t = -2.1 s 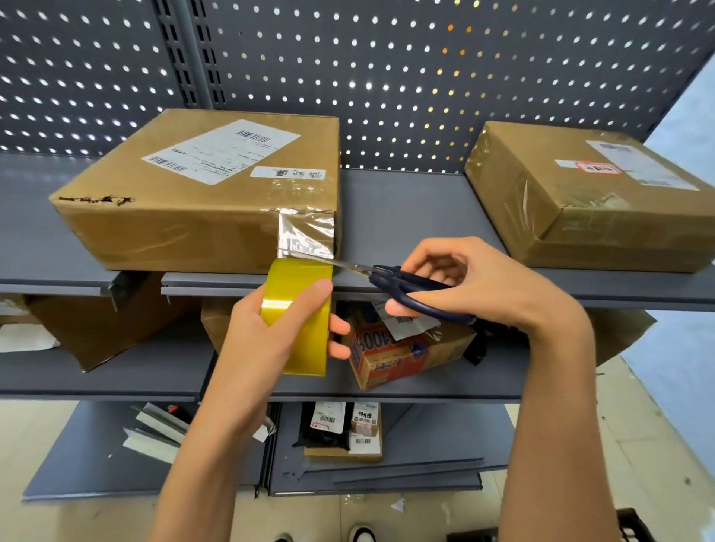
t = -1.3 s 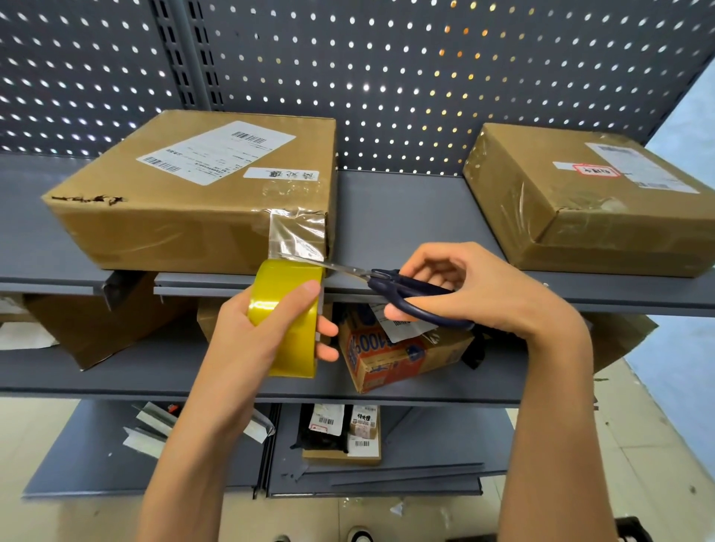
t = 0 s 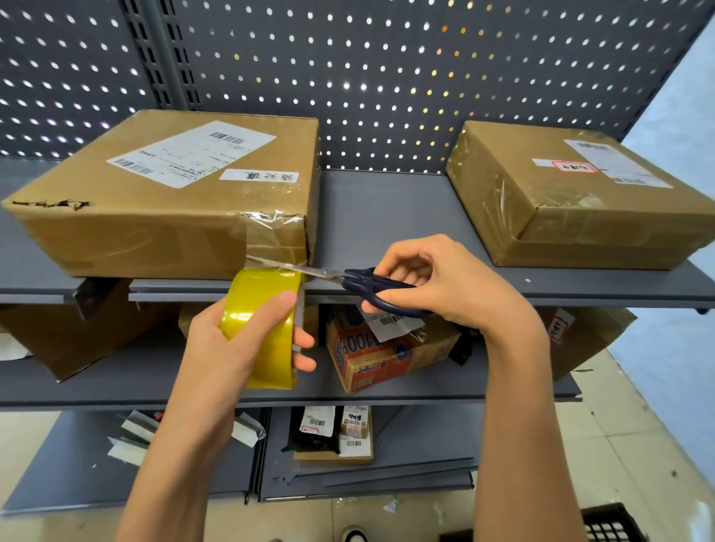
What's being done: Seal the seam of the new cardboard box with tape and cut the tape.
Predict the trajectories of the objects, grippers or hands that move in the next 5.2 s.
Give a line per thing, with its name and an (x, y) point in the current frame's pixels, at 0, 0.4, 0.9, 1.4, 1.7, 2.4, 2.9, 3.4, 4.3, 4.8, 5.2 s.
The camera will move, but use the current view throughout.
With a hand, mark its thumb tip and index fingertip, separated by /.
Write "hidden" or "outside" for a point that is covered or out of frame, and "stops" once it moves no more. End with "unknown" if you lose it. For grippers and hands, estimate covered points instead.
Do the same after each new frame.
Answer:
yellow tape roll: (264, 326) (275, 338) (328, 332) (333, 327) (376, 314) outside (19, 202) (12, 204) outside stops
dark blue scissors: (357, 282) (372, 295) (425, 238) (398, 229) (398, 239) stops
left hand: (315, 305)/(296, 311) (314, 314)/(301, 325) (358, 311)/(355, 324) (387, 314)/(361, 317) (437, 339)/(422, 322) outside (47, 236)/(38, 191) outside/(5, 92) (210, 200)/(218, 177) (278, 223)/(271, 188) (275, 243)/(273, 187)
right hand: (360, 307)/(370, 291) (375, 319)/(385, 304) (436, 252)/(440, 244) (414, 242)/(412, 237) (405, 209)/(417, 206) (234, 106)/(252, 110) (173, 125)/(195, 130) (222, 123)/(239, 145) (309, 206)/(317, 178) (283, 220)/(318, 175) (290, 258)/(323, 197)

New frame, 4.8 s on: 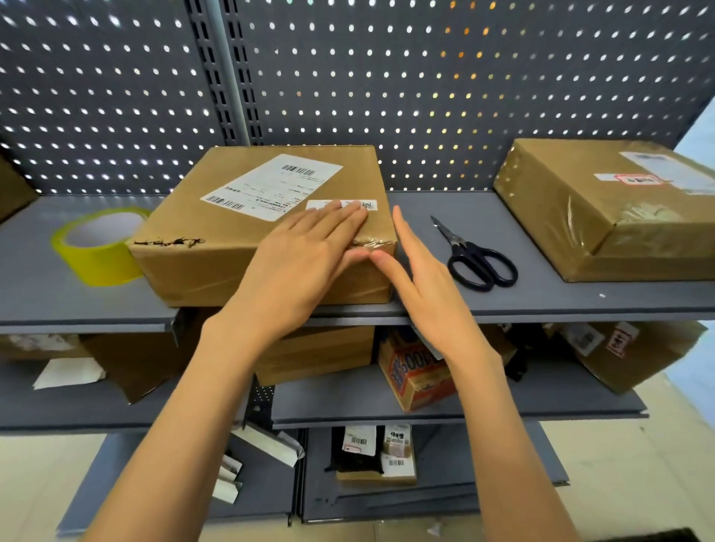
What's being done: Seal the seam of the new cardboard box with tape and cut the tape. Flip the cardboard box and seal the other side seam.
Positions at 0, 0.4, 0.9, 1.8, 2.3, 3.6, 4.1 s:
yellow tape roll: (101, 246) (101, 246) (101, 246) (101, 246) (101, 246) (101, 246) (121, 241)
left hand: (365, 250)/(350, 216) (360, 269)/(351, 214) (222, 237)/(203, 194) (168, 259)/(184, 210) (169, 247)/(183, 210) (151, 242)/(171, 205) (143, 271)/(123, 243)
right hand: (373, 247)/(394, 201) (373, 282)/(398, 222) (305, 222)/(310, 176) (173, 251)/(192, 201) (170, 245)/(193, 218) (181, 240)/(188, 214) (165, 222)/(165, 201)

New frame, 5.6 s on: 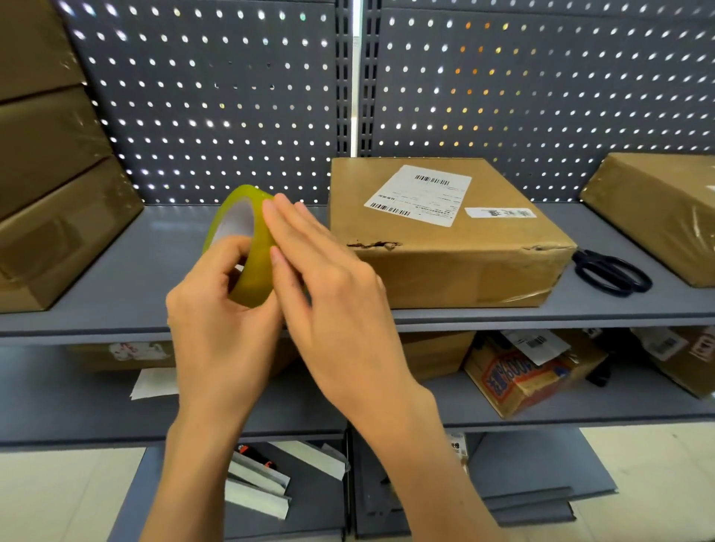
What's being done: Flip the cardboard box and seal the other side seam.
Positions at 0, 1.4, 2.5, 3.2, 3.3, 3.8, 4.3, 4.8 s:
yellow tape roll: (242, 246) (310, 248) (312, 238) (305, 238) (305, 237) (304, 227) (302, 213) (307, 211)
left hand: (283, 267)/(285, 270) (353, 314)/(311, 221) (344, 291)/(327, 218) (341, 315)/(326, 221) (331, 300)/(323, 224) (324, 297)/(309, 209) (322, 289)/(293, 195) (317, 285)/(298, 219)
right hand: (278, 251)/(276, 202) (316, 249)/(291, 216) (323, 260)/(324, 248) (303, 277)/(298, 215) (297, 274)/(296, 211) (309, 276)/(304, 194) (307, 283)/(309, 185) (305, 286)/(310, 184)

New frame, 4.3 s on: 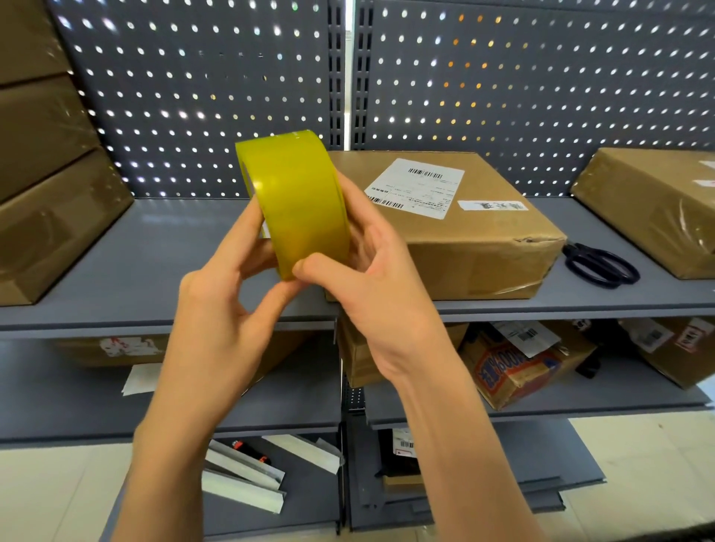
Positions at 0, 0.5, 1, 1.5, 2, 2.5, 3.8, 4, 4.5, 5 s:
yellow tape roll: (295, 203) (300, 201) (300, 205) (290, 211) (286, 215) (295, 218) (290, 215) (292, 215) (292, 204) (293, 201)
left hand: (316, 280)/(286, 185) (310, 276)/(291, 209) (317, 279)/(297, 202) (303, 283)/(300, 227) (288, 284)/(296, 253) (301, 291)/(306, 245) (287, 280)/(286, 265) (295, 288)/(292, 250) (287, 269)/(275, 252) (298, 268)/(294, 245)
right hand: (301, 274)/(301, 175) (298, 276)/(303, 174) (293, 277)/(295, 181) (283, 280)/(281, 180) (272, 284)/(263, 201) (276, 287)/(273, 207) (278, 285)/(284, 189) (284, 287)/(283, 192) (282, 270)/(284, 191) (286, 263)/(284, 174)

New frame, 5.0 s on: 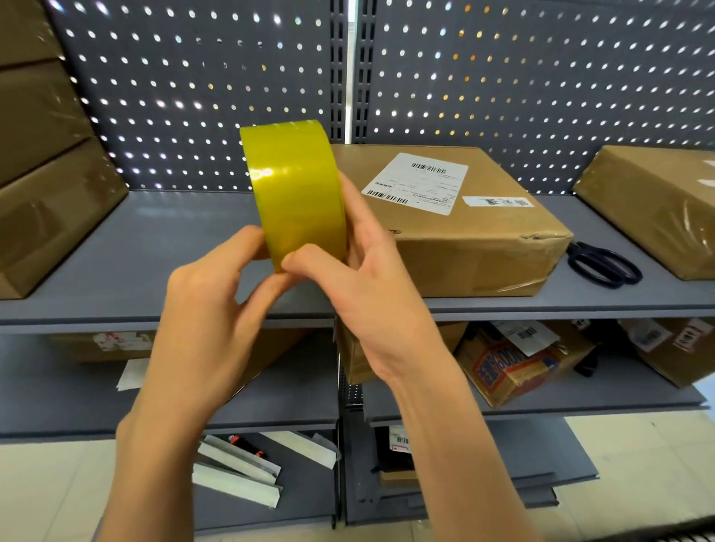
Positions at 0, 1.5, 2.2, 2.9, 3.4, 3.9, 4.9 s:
yellow tape roll: (294, 196) (290, 201) (295, 193) (294, 200) (295, 201) (304, 196) (306, 205)
left hand: (299, 265)/(294, 241) (302, 270)/(302, 233) (305, 262)/(304, 236) (300, 269)/(303, 243) (306, 270)/(297, 246) (308, 266)/(308, 237) (312, 270)/(312, 242)
right hand: (286, 260)/(285, 167) (288, 269)/(292, 173) (291, 265)/(298, 169) (288, 268)/(295, 168) (296, 267)/(297, 169) (299, 267)/(300, 169) (303, 268)/(303, 171)

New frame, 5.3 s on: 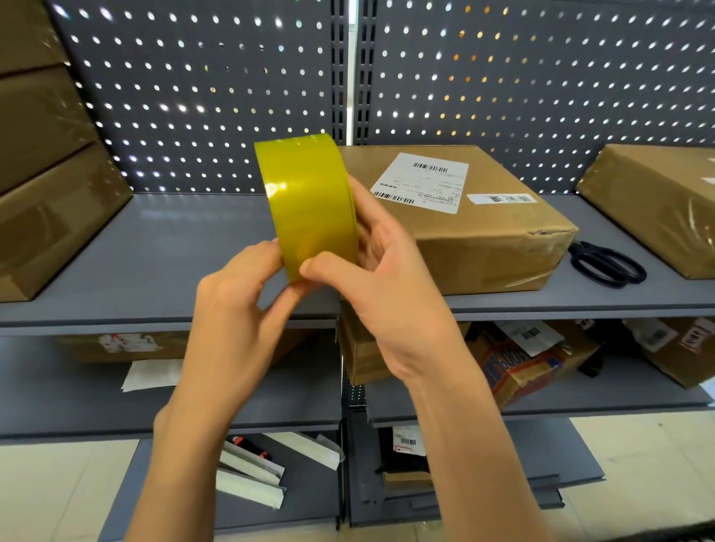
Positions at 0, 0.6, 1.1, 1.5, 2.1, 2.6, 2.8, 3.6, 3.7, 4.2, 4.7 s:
yellow tape roll: (307, 206) (289, 203) (301, 202) (304, 201) (301, 207) (303, 209) (306, 207) (307, 210) (306, 209) (303, 216) (298, 227)
left hand: (317, 272)/(314, 241) (317, 266)/(309, 227) (317, 271)/(311, 241) (341, 281)/(324, 229) (328, 274)/(319, 246) (338, 288)/(318, 245) (319, 282)/(306, 260) (332, 287)/(323, 248) (326, 279)/(319, 253) (323, 280)/(317, 257) (309, 261)/(310, 250)
right hand: (302, 267)/(301, 169) (291, 266)/(295, 171) (304, 265)/(302, 168) (312, 264)/(306, 174) (310, 277)/(301, 183) (312, 269)/(306, 184) (317, 268)/(313, 179) (322, 268)/(317, 179) (321, 264)/(324, 170) (322, 273)/(312, 188) (329, 289)/(308, 202)

